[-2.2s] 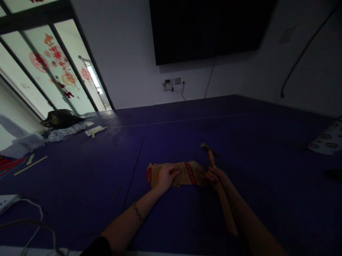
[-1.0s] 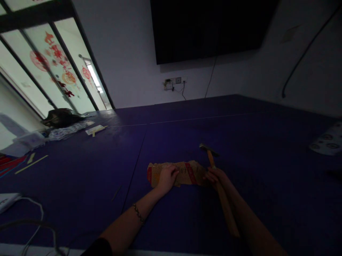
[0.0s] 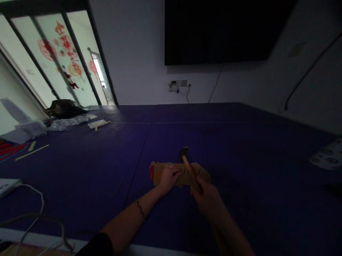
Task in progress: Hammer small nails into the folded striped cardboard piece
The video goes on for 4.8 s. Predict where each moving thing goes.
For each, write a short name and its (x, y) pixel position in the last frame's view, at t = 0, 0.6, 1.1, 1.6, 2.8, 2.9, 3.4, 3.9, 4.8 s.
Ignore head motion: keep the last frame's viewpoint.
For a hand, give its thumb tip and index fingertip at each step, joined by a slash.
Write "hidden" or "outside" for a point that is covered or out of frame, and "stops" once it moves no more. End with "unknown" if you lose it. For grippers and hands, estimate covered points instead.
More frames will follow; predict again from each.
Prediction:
wooden-handled hammer: (198, 189) (194, 191) (195, 192) (194, 194) (232, 189) (230, 189) (226, 192) (226, 192) (221, 193)
left hand: (181, 174)/(182, 176) (180, 174)/(182, 176) (179, 175)/(182, 176) (180, 175)/(181, 176) (174, 171)/(174, 166) (165, 171)/(167, 169) (112, 195)/(117, 189) (116, 188)/(115, 194) (156, 166)/(157, 165)
right hand: (192, 188)/(187, 180) (188, 189)/(183, 182) (189, 191)/(185, 182) (190, 194)/(185, 187) (229, 171)/(232, 176) (226, 172)/(229, 175) (220, 174)/(223, 175) (221, 173)/(224, 173) (213, 173)/(214, 175)

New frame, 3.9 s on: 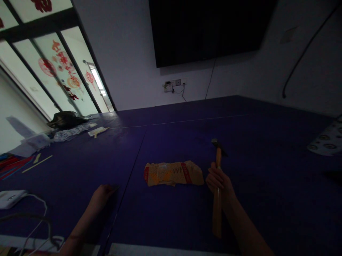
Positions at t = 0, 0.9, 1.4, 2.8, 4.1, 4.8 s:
wooden-handled hammer: (217, 187) (214, 189) (213, 190) (211, 190) (184, 194) (222, 185)
small nail: hidden (148, 167) (171, 169) (171, 171) hidden (171, 171)
left hand: (113, 192)/(113, 197) (149, 167)/(151, 166) (171, 170)/(173, 171) (173, 174)/(173, 175) (174, 175)/(174, 175) (176, 177)/(173, 171)
right hand: (212, 169)/(215, 169) (205, 169)/(207, 171) (204, 169)/(206, 173) (200, 173)/(202, 173) (181, 193)/(178, 194) (215, 170)/(212, 168)

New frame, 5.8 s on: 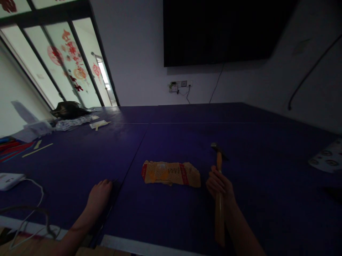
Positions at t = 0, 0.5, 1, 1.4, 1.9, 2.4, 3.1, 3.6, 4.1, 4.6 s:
wooden-handled hammer: (219, 193) (217, 193) (215, 191) (216, 191) (215, 192) (215, 192) (204, 192) (174, 191) (173, 193) hidden
small nail: hidden hidden (156, 166) (168, 171) (169, 171) (169, 172) (170, 172) hidden hidden hidden
left hand: (107, 189)/(111, 190) (112, 188)/(118, 188) (154, 167)/(155, 169) (167, 172)/(166, 173) (169, 173)/(169, 175) (168, 173)/(169, 175) (169, 174)/(170, 175) stops
right hand: (213, 172)/(216, 174) (211, 172)/(212, 173) (209, 172)/(210, 170) (209, 172)/(210, 169) (207, 173)/(208, 170) (208, 173)/(208, 170) (194, 173)/(194, 178) (167, 184)/(169, 192) (165, 183)/(168, 191) unknown

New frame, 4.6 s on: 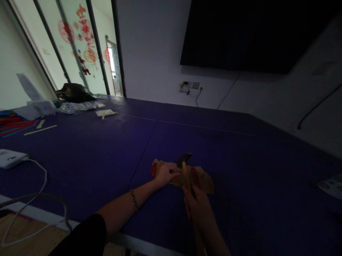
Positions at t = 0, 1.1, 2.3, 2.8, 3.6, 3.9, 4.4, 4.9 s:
wooden-handled hammer: hidden (252, 206) (266, 202) (264, 199) (255, 197) (254, 196) (259, 200) (259, 200)
left hand: (180, 174)/(178, 175) (180, 178)/(180, 169) (179, 178)/(179, 169) (180, 178)/(179, 169) (180, 178)/(179, 169) (179, 178)/(179, 166) (180, 195)/(179, 169) (193, 230)/(200, 226)

